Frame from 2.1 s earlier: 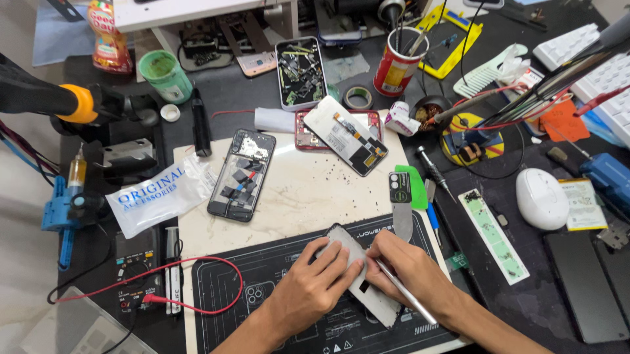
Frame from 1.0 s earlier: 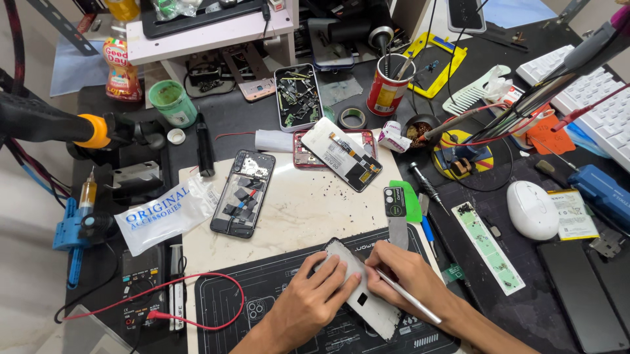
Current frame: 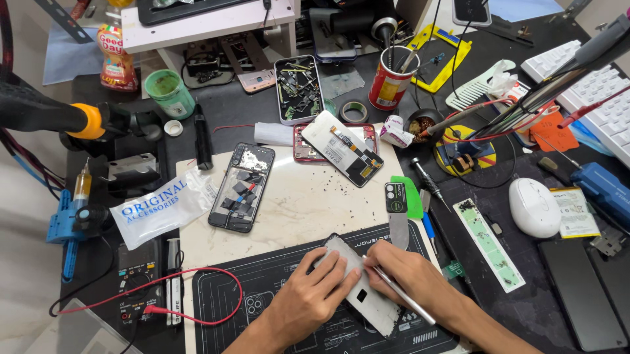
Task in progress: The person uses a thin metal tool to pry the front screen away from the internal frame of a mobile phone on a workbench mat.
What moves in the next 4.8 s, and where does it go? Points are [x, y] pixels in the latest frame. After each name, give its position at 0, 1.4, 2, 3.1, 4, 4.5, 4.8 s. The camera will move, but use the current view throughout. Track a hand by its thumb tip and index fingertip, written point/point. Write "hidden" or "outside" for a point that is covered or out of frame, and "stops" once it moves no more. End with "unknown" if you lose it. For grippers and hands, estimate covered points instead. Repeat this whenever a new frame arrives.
thin silver craft knife: [396, 288] [397, 272] [412, 293] [400, 296] [400, 301] [396, 294] [397, 291]
phone with exposed silver frame: [360, 284] [362, 285] [363, 285] [369, 294] stops
right hand: [368, 279]/[373, 263] [372, 260]/[374, 249] [387, 274]/[368, 239] [373, 281]/[380, 273] [370, 283]/[379, 274] [367, 280]/[375, 268] [370, 276]/[377, 268]

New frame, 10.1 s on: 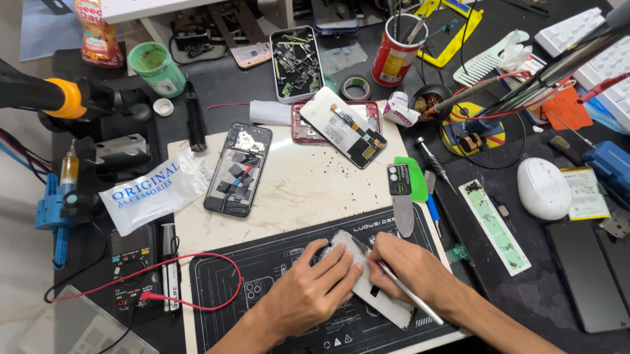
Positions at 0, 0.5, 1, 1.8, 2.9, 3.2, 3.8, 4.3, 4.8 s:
thin silver craft knife: [399, 282] [390, 277] [391, 276] [389, 275] [396, 278] [397, 279] [401, 281] [393, 274] [410, 276]
right hand: [370, 270]/[380, 259] [365, 265]/[371, 255] [364, 263]/[371, 253] [361, 263]/[369, 253] [367, 264]/[376, 256] [367, 265]/[376, 257] [370, 269]/[379, 261] [363, 261]/[370, 251] [374, 263]/[381, 253]

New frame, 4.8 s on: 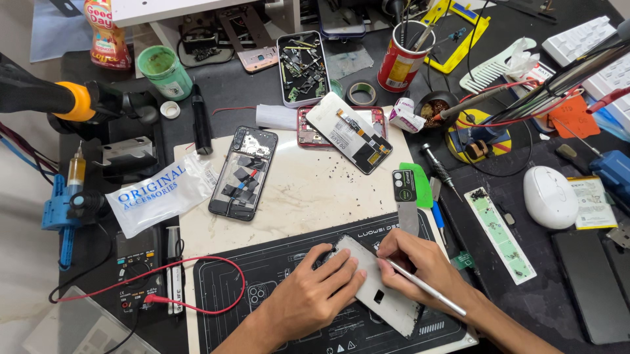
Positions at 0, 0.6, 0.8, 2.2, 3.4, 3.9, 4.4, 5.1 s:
thin silver craft knife: [416, 281] [407, 281] [411, 284] [405, 282] [400, 279] [402, 277] [406, 280] [400, 277]
right hand: [380, 267]/[387, 258] [374, 265]/[380, 254] [376, 270]/[383, 258] [373, 267]/[379, 259] [370, 265]/[379, 257] [370, 264]/[376, 254] [370, 266]/[378, 253] [368, 265]/[372, 253]

